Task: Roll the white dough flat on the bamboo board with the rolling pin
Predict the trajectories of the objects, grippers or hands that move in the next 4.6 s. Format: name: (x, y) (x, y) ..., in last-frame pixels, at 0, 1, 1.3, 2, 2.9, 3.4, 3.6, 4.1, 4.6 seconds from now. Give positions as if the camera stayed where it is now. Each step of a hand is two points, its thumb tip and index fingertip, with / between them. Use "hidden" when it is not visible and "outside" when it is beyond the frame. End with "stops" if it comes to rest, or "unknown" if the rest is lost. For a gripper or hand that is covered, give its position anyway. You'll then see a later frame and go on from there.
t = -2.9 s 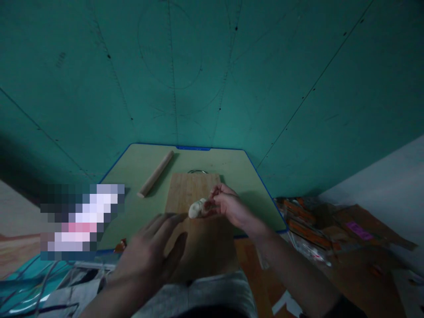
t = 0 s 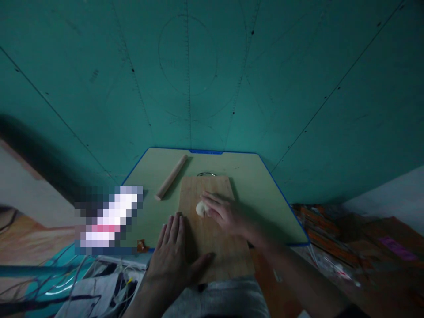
white dough ball: (202, 208) (208, 210) (208, 208) (208, 203) (188, 204) stops
left hand: (204, 253)/(184, 215) (223, 215)/(220, 205) (217, 194)/(216, 186) (214, 202)/(217, 197) (186, 195)/(191, 195) stops
right hand: (207, 210)/(199, 199) (232, 205)/(223, 191) (230, 207)/(221, 196) (228, 207)/(221, 196) (198, 241)/(197, 217) (200, 228)/(202, 210) (200, 228)/(202, 209) (196, 236)/(199, 215) (194, 237)/(195, 215)

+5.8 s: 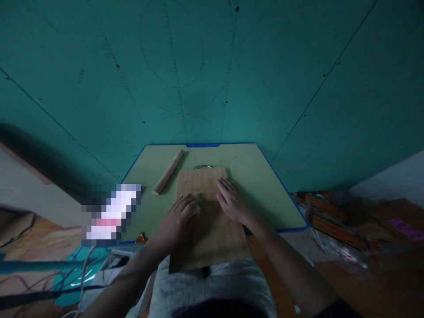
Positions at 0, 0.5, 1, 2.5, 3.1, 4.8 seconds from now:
white dough ball: (195, 210) (198, 204) (199, 213) (205, 195) (190, 198) (205, 191)
left hand: (197, 215)/(203, 204) (186, 210)/(190, 198) (209, 250)/(184, 215) (209, 248)/(185, 212) (210, 246)/(186, 211) (251, 195)/(248, 211)
right hand: (218, 195)/(215, 181) (215, 193)/(211, 183) (188, 218)/(191, 218) (195, 177)/(193, 175) (180, 200)/(180, 189) (274, 188)/(280, 201)

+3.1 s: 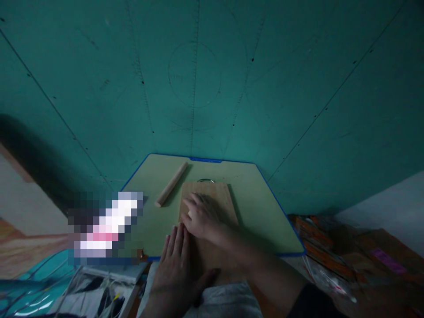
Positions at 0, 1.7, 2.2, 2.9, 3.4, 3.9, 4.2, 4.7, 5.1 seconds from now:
white dough ball: (193, 212) (209, 206) stops
left hand: (209, 266)/(189, 226) (259, 215)/(255, 230) (365, 263)/(359, 251) (325, 241)/(320, 248) (346, 272)/(331, 276) (341, 275)/(324, 282) (346, 282)/(329, 285) (322, 274)/(308, 278) (217, 207)/(217, 203)
right hand: (182, 213)/(183, 201) (280, 210)/(284, 223) unknown

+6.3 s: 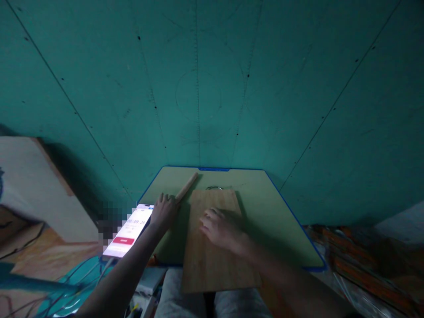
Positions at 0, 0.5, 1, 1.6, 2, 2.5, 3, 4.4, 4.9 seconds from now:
white dough ball: (209, 220) (215, 218) (215, 218) (215, 218) (215, 218) (211, 217) (217, 206) (227, 221) (227, 207)
wooden rolling pin: (182, 193) (204, 203) (210, 216) (210, 213) (209, 214) (179, 206) (174, 211) stops
left hand: (176, 202)/(175, 201) (181, 213)/(184, 213) (204, 217)/(202, 208) (204, 216)/(203, 206) (181, 227)/(188, 218) (169, 218)/(173, 218) (201, 226)/(201, 213) (210, 230)/(211, 218) (211, 231)/(211, 221)
right hand: (201, 226)/(200, 221) (230, 202)/(229, 182) (228, 205)/(227, 207) (226, 208)/(225, 204) (248, 216)/(244, 201) (200, 224)/(203, 213) (216, 193)/(213, 198) (220, 200)/(224, 212) (227, 193)/(220, 200)

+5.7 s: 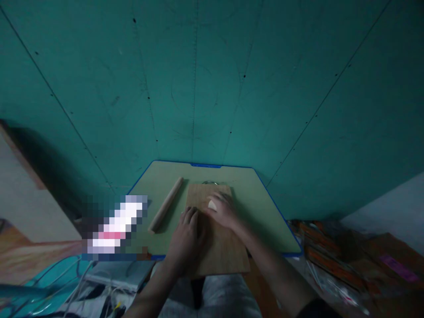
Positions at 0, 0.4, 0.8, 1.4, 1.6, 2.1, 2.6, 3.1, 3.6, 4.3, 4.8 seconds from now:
white dough ball: (213, 205) (223, 197) (213, 212) (211, 211) (212, 211) (212, 211) (212, 211) (209, 209) (213, 210) (212, 206) (232, 179)
right hand: (206, 206)/(206, 199) (217, 186)/(215, 187) (213, 201)/(206, 198) (200, 186)/(207, 197) (213, 165)/(214, 177) (212, 177)/(212, 187) (209, 190)/(207, 192) (203, 210)/(199, 207) (204, 197)/(213, 209) (205, 210)/(204, 207) (231, 173)/(225, 168)

